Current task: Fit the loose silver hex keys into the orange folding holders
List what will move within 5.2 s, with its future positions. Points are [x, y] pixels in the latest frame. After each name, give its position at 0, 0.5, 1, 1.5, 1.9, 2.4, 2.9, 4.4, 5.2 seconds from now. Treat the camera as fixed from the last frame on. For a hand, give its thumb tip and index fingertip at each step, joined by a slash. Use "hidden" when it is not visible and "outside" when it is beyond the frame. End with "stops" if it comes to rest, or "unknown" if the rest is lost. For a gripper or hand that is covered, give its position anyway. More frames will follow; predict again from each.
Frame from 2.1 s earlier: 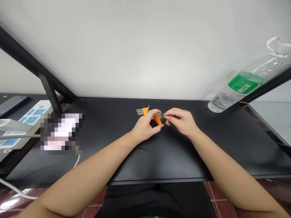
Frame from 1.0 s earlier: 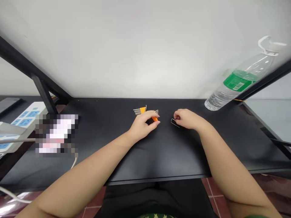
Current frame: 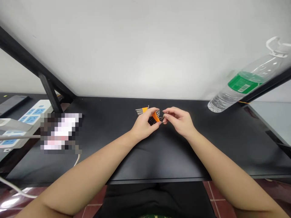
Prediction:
right hand: [164, 115]/[163, 113] [165, 117]/[161, 116] [164, 118]/[156, 115] [164, 120]/[160, 120] [164, 121]/[162, 123] [163, 121]/[163, 123] [180, 129]/[181, 129] [164, 117]/[165, 116] [160, 119]/[161, 118]

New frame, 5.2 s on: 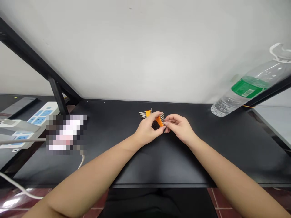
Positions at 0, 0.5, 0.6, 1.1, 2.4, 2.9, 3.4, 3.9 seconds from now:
orange hex key holder: [160, 121] [163, 123] [164, 123] [182, 113] [185, 119] stops
orange hex key holder: [148, 113] [148, 113] [148, 113] hidden [163, 123] [165, 124] [165, 126] [163, 125]
left hand: [163, 126]/[162, 113] [165, 131]/[169, 116] [166, 132]/[170, 117] [154, 122]/[152, 109] [168, 130]/[167, 116] [169, 131]/[164, 121] [169, 131]/[165, 124] [168, 131]/[164, 124]
right hand: [164, 123]/[164, 122] [160, 125]/[161, 120] [160, 126]/[161, 120] [179, 116]/[178, 110] [165, 113]/[163, 116] [166, 114]/[167, 116] [165, 115]/[167, 117] [166, 113]/[166, 116]

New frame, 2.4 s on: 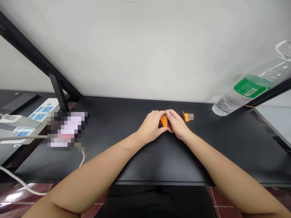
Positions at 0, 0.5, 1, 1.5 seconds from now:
left hand: [169, 128]/[167, 114] [170, 129]/[164, 119] [169, 129]/[166, 123] [169, 129]/[165, 122]

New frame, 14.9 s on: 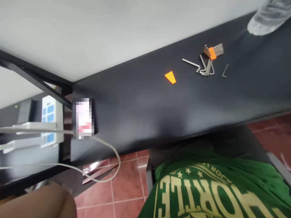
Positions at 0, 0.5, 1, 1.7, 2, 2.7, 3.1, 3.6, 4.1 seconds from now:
orange hex key holder: [170, 77] [170, 77] [170, 77] [177, 65] [167, 57] [163, 44] [168, 49] [174, 57] [169, 62]
large silver hex key: [192, 64] [192, 64] [192, 64] [183, 50] [179, 51] [175, 53] [178, 55] [180, 59] [178, 61]

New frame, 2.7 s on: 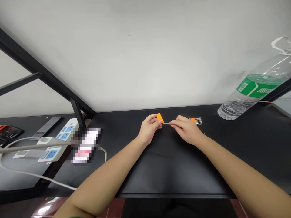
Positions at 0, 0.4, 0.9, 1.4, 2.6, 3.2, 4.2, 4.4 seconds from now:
orange hex key holder: [160, 119] [163, 121] [167, 125] [164, 126] [164, 127] [163, 125] [165, 127] [165, 127]
large silver hex key: [167, 124] [169, 124] [170, 127] [169, 128] [169, 129] [168, 128] [169, 131] [171, 132]
clear water bottle with green label: [257, 87] [257, 87] [257, 87] [257, 87] hidden [267, 87] stops
left hand: [163, 121]/[160, 116] [166, 124]/[162, 116] [168, 132]/[168, 118] [165, 130]/[165, 123] [166, 130]/[165, 122] [166, 129]/[165, 119] [166, 131]/[166, 121] [167, 131]/[167, 122]

